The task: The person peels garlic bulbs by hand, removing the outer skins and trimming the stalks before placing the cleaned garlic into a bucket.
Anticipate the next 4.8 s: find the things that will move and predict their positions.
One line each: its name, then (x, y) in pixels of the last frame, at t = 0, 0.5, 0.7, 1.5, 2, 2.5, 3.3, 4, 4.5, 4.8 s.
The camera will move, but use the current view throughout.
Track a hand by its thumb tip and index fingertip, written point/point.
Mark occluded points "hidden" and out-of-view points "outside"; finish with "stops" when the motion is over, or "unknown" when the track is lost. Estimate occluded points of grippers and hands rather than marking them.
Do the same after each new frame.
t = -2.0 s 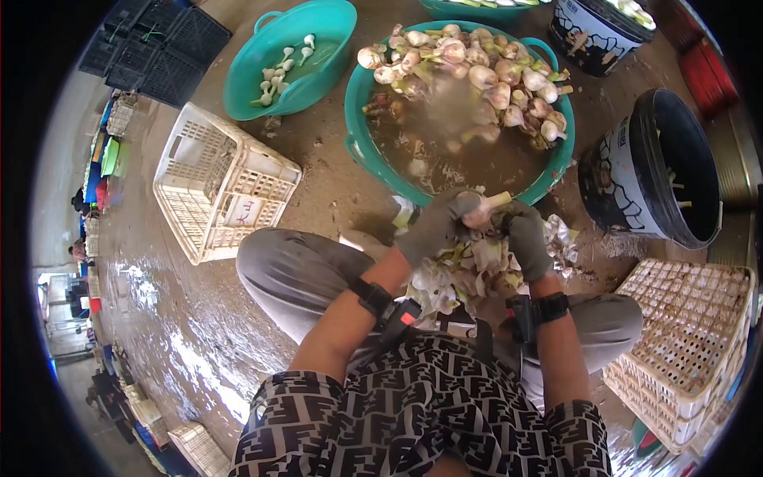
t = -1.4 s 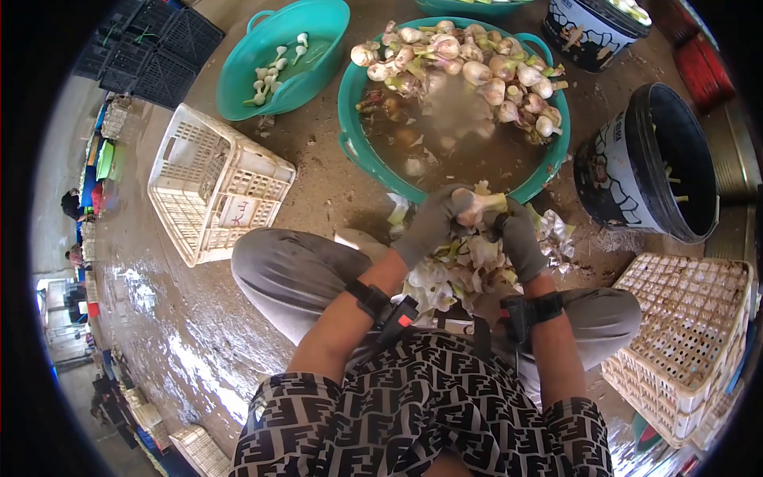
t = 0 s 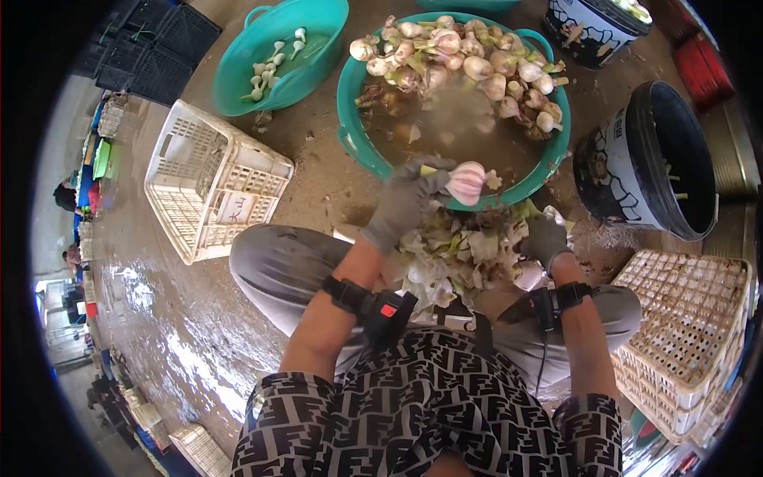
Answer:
pink-striped garlic bulb: (465, 182) (495, 198) (489, 208) hidden hidden hidden hidden hidden hidden hidden
garlic bulb: hidden hidden hidden hidden (467, 177) (482, 214) (474, 195) (469, 213) (476, 198) (482, 213)
left hand: (446, 177)/(452, 169) (482, 228)/(485, 207) (484, 194)/(474, 177) (464, 140)/(444, 128) (471, 189)/(467, 175) (472, 204)/(485, 212) (469, 185)/(472, 190) (467, 205)/(459, 190) (464, 201)/(461, 189) (475, 214)/(472, 199)
right hand: (523, 234)/(529, 219) (490, 211)/(486, 196) (483, 223)/(484, 192) (602, 179)/(587, 160) (496, 189)/(492, 182) (497, 193)/(485, 196) (494, 207)/(494, 196) (534, 199)/(531, 195) (490, 212)/(495, 192) (495, 203)/(498, 193)

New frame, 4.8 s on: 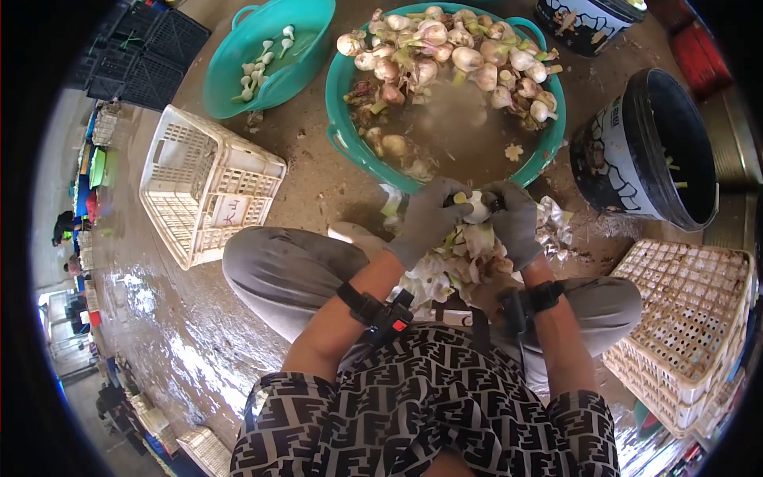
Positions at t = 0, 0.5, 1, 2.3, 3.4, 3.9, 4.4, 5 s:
garlic bulb: (475, 207) (482, 193) (476, 213) hidden hidden hidden hidden hidden
garlic bulb: hidden hidden hidden hidden (471, 193) (460, 185) (462, 197) (438, 175)
left hand: (467, 209)/(464, 194) (472, 209)/(471, 194) (457, 185)/(448, 180) (406, 154)/(398, 132) (476, 212)/(471, 183) (446, 166)/(465, 186) (454, 172)/(450, 181) (413, 166)/(424, 169)
right hand: (489, 197)/(491, 187) (486, 202)/(483, 187) (472, 220)/(476, 196) (607, 176)/(587, 150) (490, 202)/(487, 204) (485, 212)/(483, 201) (494, 223)/(494, 204) (494, 215)/(508, 184)

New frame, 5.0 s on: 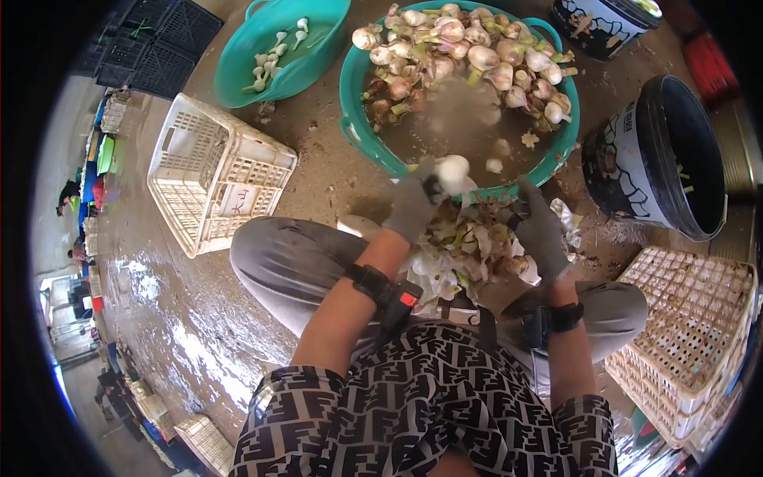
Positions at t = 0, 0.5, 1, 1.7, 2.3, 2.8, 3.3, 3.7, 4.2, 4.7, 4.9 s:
garlic bulb: (452, 172) (462, 167) (682, 131) hidden hidden hidden hidden hidden hidden hidden hidden
small garlic bulb: hidden hidden hidden (492, 194) (482, 183) (473, 196) (457, 173) (290, 50) (317, 99) (346, 151) (346, 151)
garlic bulb with thick green stalk: hidden hidden hidden (434, 133) (434, 133) (434, 133) (434, 133) (434, 133) (441, 148) (486, 196) (486, 195)
left hand: (427, 161)/(437, 165) (439, 155)/(449, 161) (445, 168)/(442, 145) (500, 210)/(500, 176) (476, 171)/(485, 182) (473, 179)/(463, 183) (439, 167)/(444, 148) (400, 97)/(397, 97) (449, 165)/(434, 147) (487, 222)/(471, 164) (488, 220)/(473, 165)
right hand: (506, 214)/(522, 184) (509, 193)/(504, 177) (661, 162)/(644, 129) (511, 190)/(504, 191) (491, 203)/(494, 190) (494, 211)/(491, 204) (539, 223)/(539, 215) (538, 212)/(541, 209) (518, 208)/(517, 192) (507, 190)/(504, 200) (509, 192)/(503, 198)

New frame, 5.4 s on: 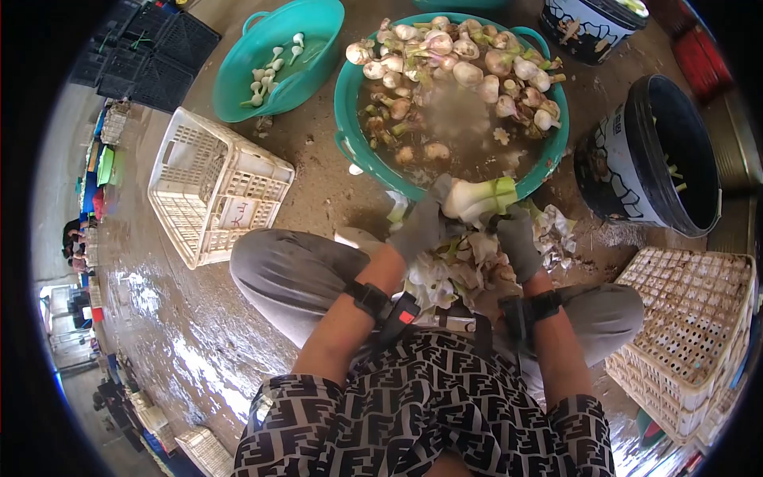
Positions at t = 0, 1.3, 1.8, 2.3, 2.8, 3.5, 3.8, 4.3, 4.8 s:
garlic bulb with thick green stalk: (465, 198) (444, 163) (622, 149) (660, 135) hidden hidden hidden hidden hidden
pinkish garlic bulb: (436, 151) hidden (429, 150) (443, 172) (469, 203) (457, 193) (457, 193) (467, 199) (407, 150)
left hand: (451, 179)/(467, 186) (437, 167)/(437, 159) (445, 159)/(431, 151) (453, 186)/(434, 160) (477, 225)/(467, 177) (456, 189)/(463, 195) (443, 176)/(464, 179) (456, 179)/(452, 179) (378, 149)/(399, 146)
right hand: (485, 215)/(484, 211) (526, 242)/(532, 227) (611, 165)/(596, 149) (498, 192)/(492, 187) (491, 201)/(489, 207) (481, 214)/(479, 202) (483, 222)/(482, 206) (509, 217)/(505, 203) (525, 217)/(529, 197)

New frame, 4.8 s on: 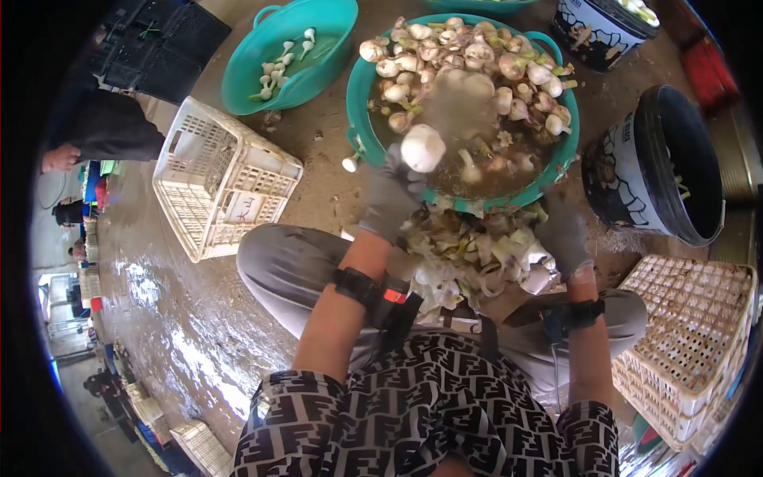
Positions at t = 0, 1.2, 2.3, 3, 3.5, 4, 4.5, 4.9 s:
garlic bulb: (470, 173) (492, 196) (480, 196) (449, 168) (699, 159) (675, 161) stops
left hand: (393, 147)/(414, 145) (494, 211)/(493, 169) (482, 185)/(469, 189) (442, 178)/(444, 177) (440, 169)/(415, 156) (484, 222)/(488, 175) (496, 218)/(492, 189) (477, 180)/(486, 192)
right hand: (536, 221)/(540, 200) (509, 191)/(503, 190) (504, 216)/(501, 208) (512, 233)/(520, 214) (621, 178)/(609, 162) (500, 202)/(492, 199) (505, 213)/(500, 212) (501, 217)/(499, 204)

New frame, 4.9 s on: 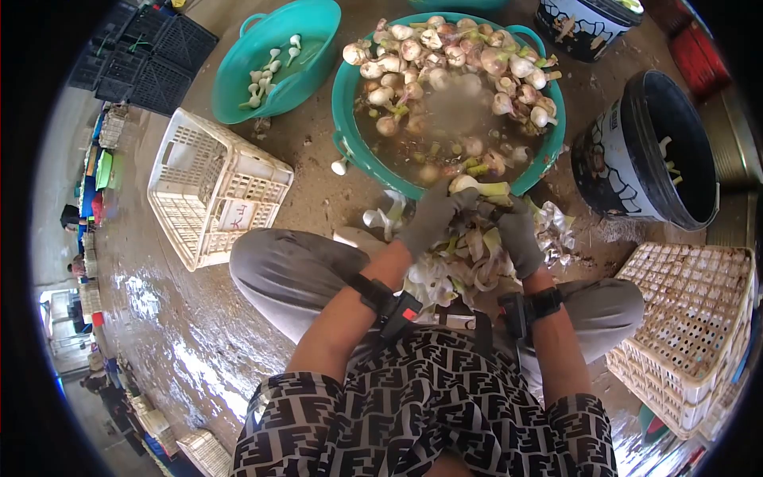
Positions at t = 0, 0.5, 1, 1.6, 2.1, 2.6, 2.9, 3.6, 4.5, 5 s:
garlic bulb with green stalk: (467, 187) (459, 191) (443, 182) (478, 198) (470, 197) (466, 196) (437, 176) (592, 156) hidden hidden
garlic bulb: (429, 173) (429, 173) (429, 173) (429, 173) (429, 173) (429, 173) hidden hidden (472, 195) (468, 206)
left hand: (460, 175)/(471, 187) (452, 171)/(467, 182) (441, 169)/(450, 176) (486, 221)/(474, 174) (456, 173)/(471, 190) (461, 176)/(457, 185) (442, 181)/(444, 169) (454, 187)/(436, 170) (483, 215)/(476, 173) (465, 188)/(469, 190)
right hand: (488, 211)/(484, 198) (500, 212)/(496, 202) (501, 207)/(508, 192) (500, 194)/(494, 200) (485, 212)/(486, 201) (490, 220)/(488, 213) (518, 226)/(530, 213) (613, 177)/(584, 152) (496, 187)/(489, 198) (485, 217)/(482, 213)

